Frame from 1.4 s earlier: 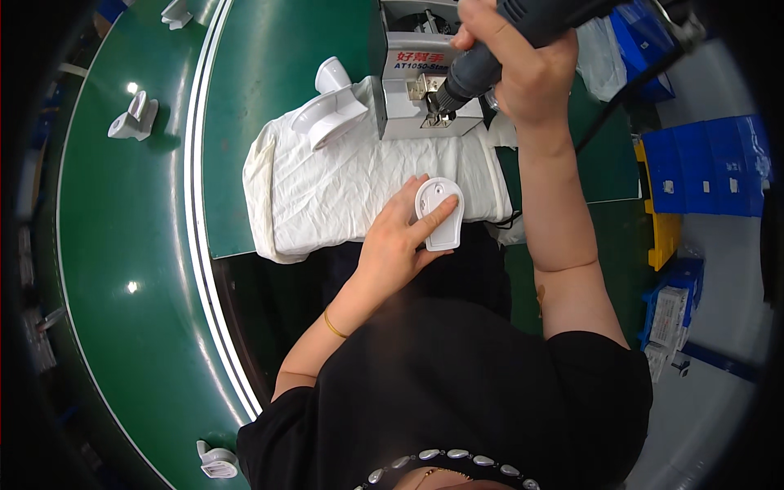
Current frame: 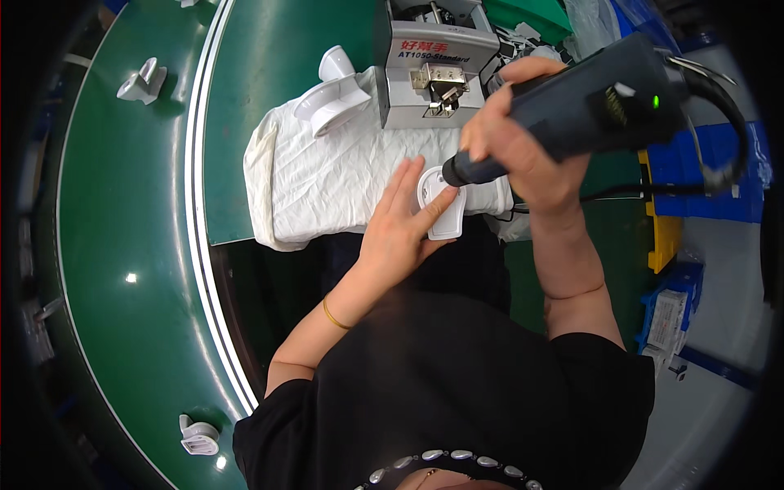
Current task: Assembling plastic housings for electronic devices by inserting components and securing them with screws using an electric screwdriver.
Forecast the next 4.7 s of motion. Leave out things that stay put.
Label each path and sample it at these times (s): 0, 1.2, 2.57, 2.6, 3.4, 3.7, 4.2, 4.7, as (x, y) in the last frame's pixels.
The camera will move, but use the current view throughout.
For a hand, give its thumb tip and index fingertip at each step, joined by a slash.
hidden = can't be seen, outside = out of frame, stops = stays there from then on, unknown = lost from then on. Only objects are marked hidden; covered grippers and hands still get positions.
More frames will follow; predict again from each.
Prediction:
dark electric screwdriver: (576, 108) (591, 141) (588, 130) stops
white plastic housing: (441, 205) (136, 159) stops
white plastic housing: (198, 436) (198, 436) (194, 432) (193, 428) (391, 173) (431, 176) (441, 180) (463, 191)
white battery cover: hidden hidden hidden hidden (541, 71) (457, 178) (456, 198) (478, 197)
clear bottle with white cap: hidden (526, 77) (476, 71) (476, 71) (496, 71) stops
left hand: (442, 239)/(457, 192) (163, 249)/(125, 248) (172, 439)/(176, 431) (175, 435)/(181, 428) (342, 141)/(365, 129) (404, 128)/(420, 127) (446, 166)/(428, 131) (486, 236)/(458, 138)
right hand: (486, 129)/(502, 65) (604, 117)/(612, 112) (473, 102)/(477, 70) (469, 102)/(473, 68) (550, 66)/(552, 35) (461, 171)/(466, 135) (467, 174)/(463, 106) (490, 166)/(482, 117)

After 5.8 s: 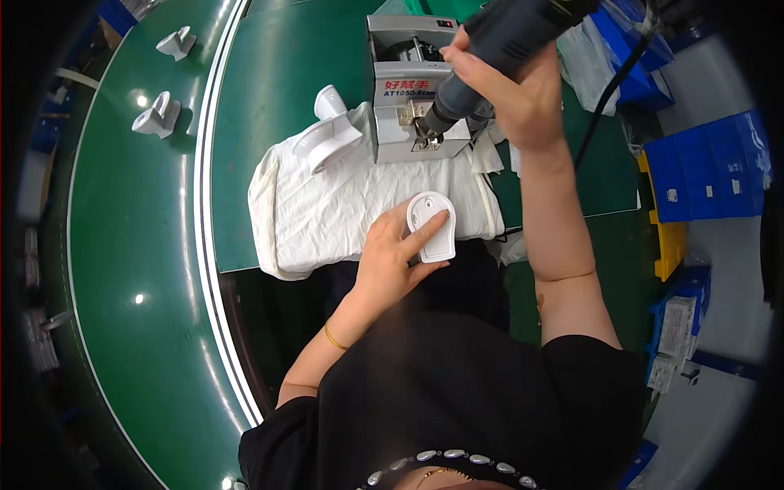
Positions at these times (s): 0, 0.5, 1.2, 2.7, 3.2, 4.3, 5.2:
dark electric screwdriver: (502, 47) (504, 50) (571, 158) (582, 148) stops
white plastic housing: (431, 227) (434, 227) hidden (136, 171) (145, 164) stops
white plastic housing: (330, 134) (330, 134) (330, 134) (330, 134) (330, 134) (406, 218) (426, 235)
white battery cover: (525, 151) (525, 151) (525, 151) (525, 151) (525, 151) (493, 170) (439, 246)
right hand: (454, 57)/(493, 6) (443, 45)/(473, 10) (483, 161)/(505, 103) (579, 127)/(582, 126) (528, 148)/(537, 146) (523, 153)/(517, 129) (449, 216)/(439, 198)

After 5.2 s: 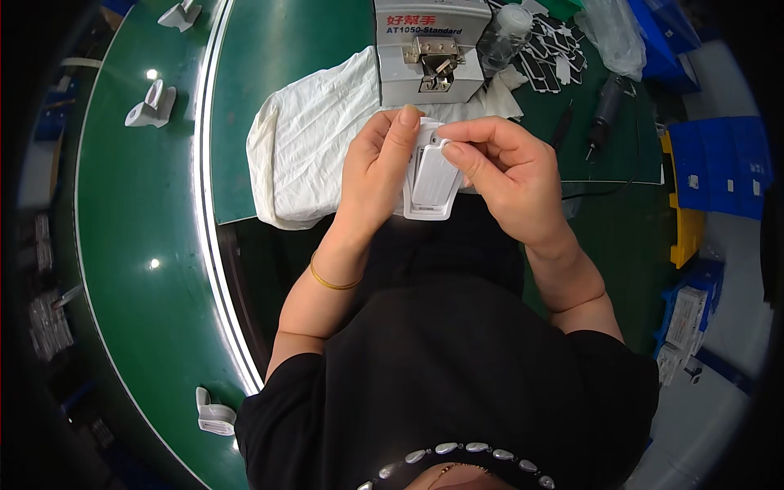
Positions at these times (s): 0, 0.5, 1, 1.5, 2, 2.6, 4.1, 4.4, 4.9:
dark electric screwdriver: (605, 113) (605, 113) (605, 113) (605, 113) (598, 116) (486, 50) (423, 162) (459, 138) (619, 106)
white plastic housing: (429, 171) (423, 174) (427, 178) (439, 186) (436, 200) (424, 201) (419, 195) (420, 194) (429, 191)
white battery cover: (435, 176) (432, 182) (432, 196) (439, 197) (437, 204) (429, 208) (425, 202) (425, 201) (434, 195)
left hand: (412, 109)/(425, 121) (406, 116)/(416, 125) (420, 169)/(410, 122) (463, 235)/(412, 114) (460, 248)/(403, 137) (440, 235)/(439, 183) (436, 228)/(376, 155) (435, 228)/(377, 154) (443, 224)/(411, 158)
right hand: (450, 150)/(441, 132) (449, 162)/(441, 143) (445, 162)/(440, 105) (452, 177)/(458, 107) (590, 100)/(601, 102) (462, 4)/outside (425, 146)/(446, 76) (413, 145)/(421, 88) (607, 79)/(614, 83)

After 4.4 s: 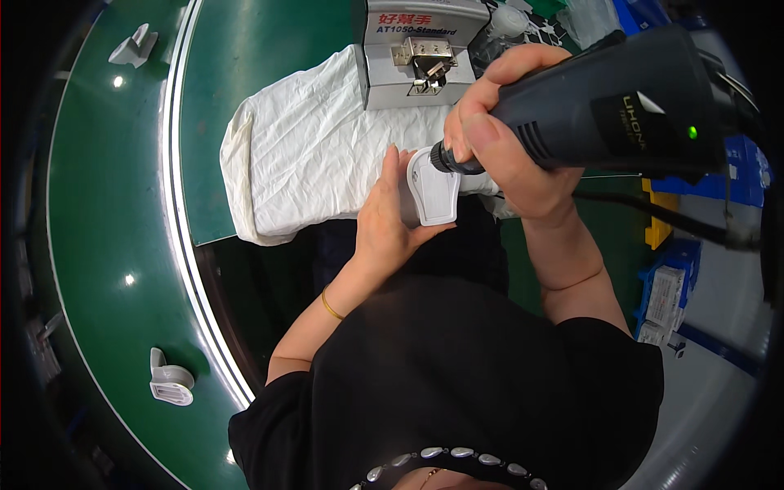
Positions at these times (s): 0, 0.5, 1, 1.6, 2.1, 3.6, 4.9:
dark electric screwdriver: (588, 110) (609, 99) (587, 104) stops
white plastic housing: (432, 186) (448, 182) (450, 175) (450, 175) (444, 178) (450, 175) (412, 179)
white battery cover: (435, 194) (447, 187) (442, 183) (445, 182) (450, 183) (452, 183) (404, 182)
small white wiping cloth: (516, 96) (516, 96) (516, 96) (559, 36) (521, 24) (498, 163) (492, 109)
left hand: (445, 222)/(389, 143) (454, 217)/(427, 147) (453, 211)/(407, 134) (455, 212)/(409, 133) (463, 212)/(416, 141) (460, 213)/(419, 133) (436, 210)/(381, 125)
right hand: (466, 124)/(487, 65) (596, 74)/(601, 78) (572, 74)/(578, 71) (553, 29)/(553, 22) (537, 39)/(523, 23) (492, 189)/(469, 167) (507, 113)/(504, 87)

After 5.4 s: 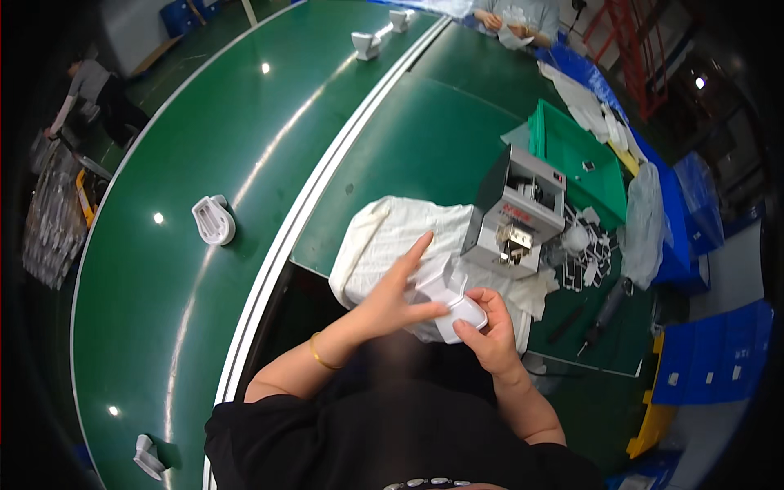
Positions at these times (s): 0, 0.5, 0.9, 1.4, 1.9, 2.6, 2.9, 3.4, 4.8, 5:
dark electric screwdriver: (608, 311) (608, 311) (608, 311) (608, 311) (608, 311) (608, 311) (608, 311) (608, 311) (626, 253) (602, 217)
white plastic housing: (451, 304) (292, 139) (329, 134) stops
white plastic housing: (213, 220) (213, 220) (213, 220) (216, 225) (373, 257) (496, 308) (496, 310) (493, 308) (485, 323) (485, 324)
white battery cover: hidden hidden hidden (597, 271) (591, 268) (589, 273) (503, 317) (482, 320) (482, 331) (482, 332)
left hand: (441, 304)/(430, 237) (300, 154)/(281, 148) (274, 177)/(260, 143) (195, 237)/(195, 204) (307, 219)/(309, 184) (475, 282)/(479, 264) (480, 283)/(481, 268) (481, 294)/(480, 260) (469, 355)/(495, 317) (469, 358)/(497, 318)
right hand: (454, 327)/(467, 293) (463, 306)/(462, 284) (482, 325)/(479, 317) (561, 284)/(562, 283) (574, 267)/(581, 255) (580, 275)/(593, 254) (494, 320)/(512, 295) (482, 319)/(501, 276) (612, 240)/(641, 221) (554, 214)/(592, 188)

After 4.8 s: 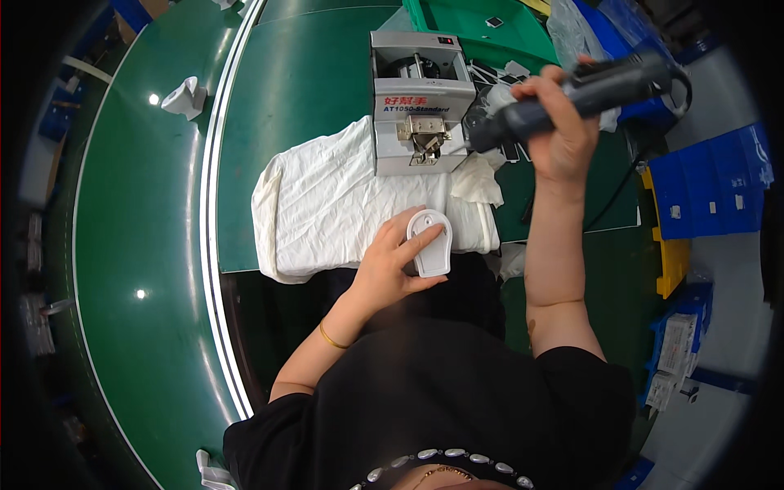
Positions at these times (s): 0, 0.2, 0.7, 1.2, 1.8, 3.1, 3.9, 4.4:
dark electric screwdriver: (570, 100) (514, 64) (495, 72) (535, 177) (519, 177) (565, 168) stops
white plastic housing: (429, 243) (429, 243) (426, 244) (425, 243) (423, 243) (287, 178) (158, 183) (158, 183)
white plastic housing: (213, 472) (213, 472) (213, 472) (213, 472) (213, 472) (213, 472) (213, 472) (196, 427)
left hand: (437, 277)/(442, 228) (438, 281)/(444, 228) (437, 274)/(441, 227) (437, 274)/(441, 228) (437, 276)/(441, 231) (276, 201)/(254, 181) (142, 323)/(119, 330) (181, 398)/(174, 397)
right hand: (543, 90)/(575, 57) (449, 86)/(486, 36) (427, 78)/(459, 30) (459, 182)/(485, 130) (440, 193)/(457, 149) (555, 146)/(557, 147) (569, 153)/(580, 148) (489, 131)/(502, 133)

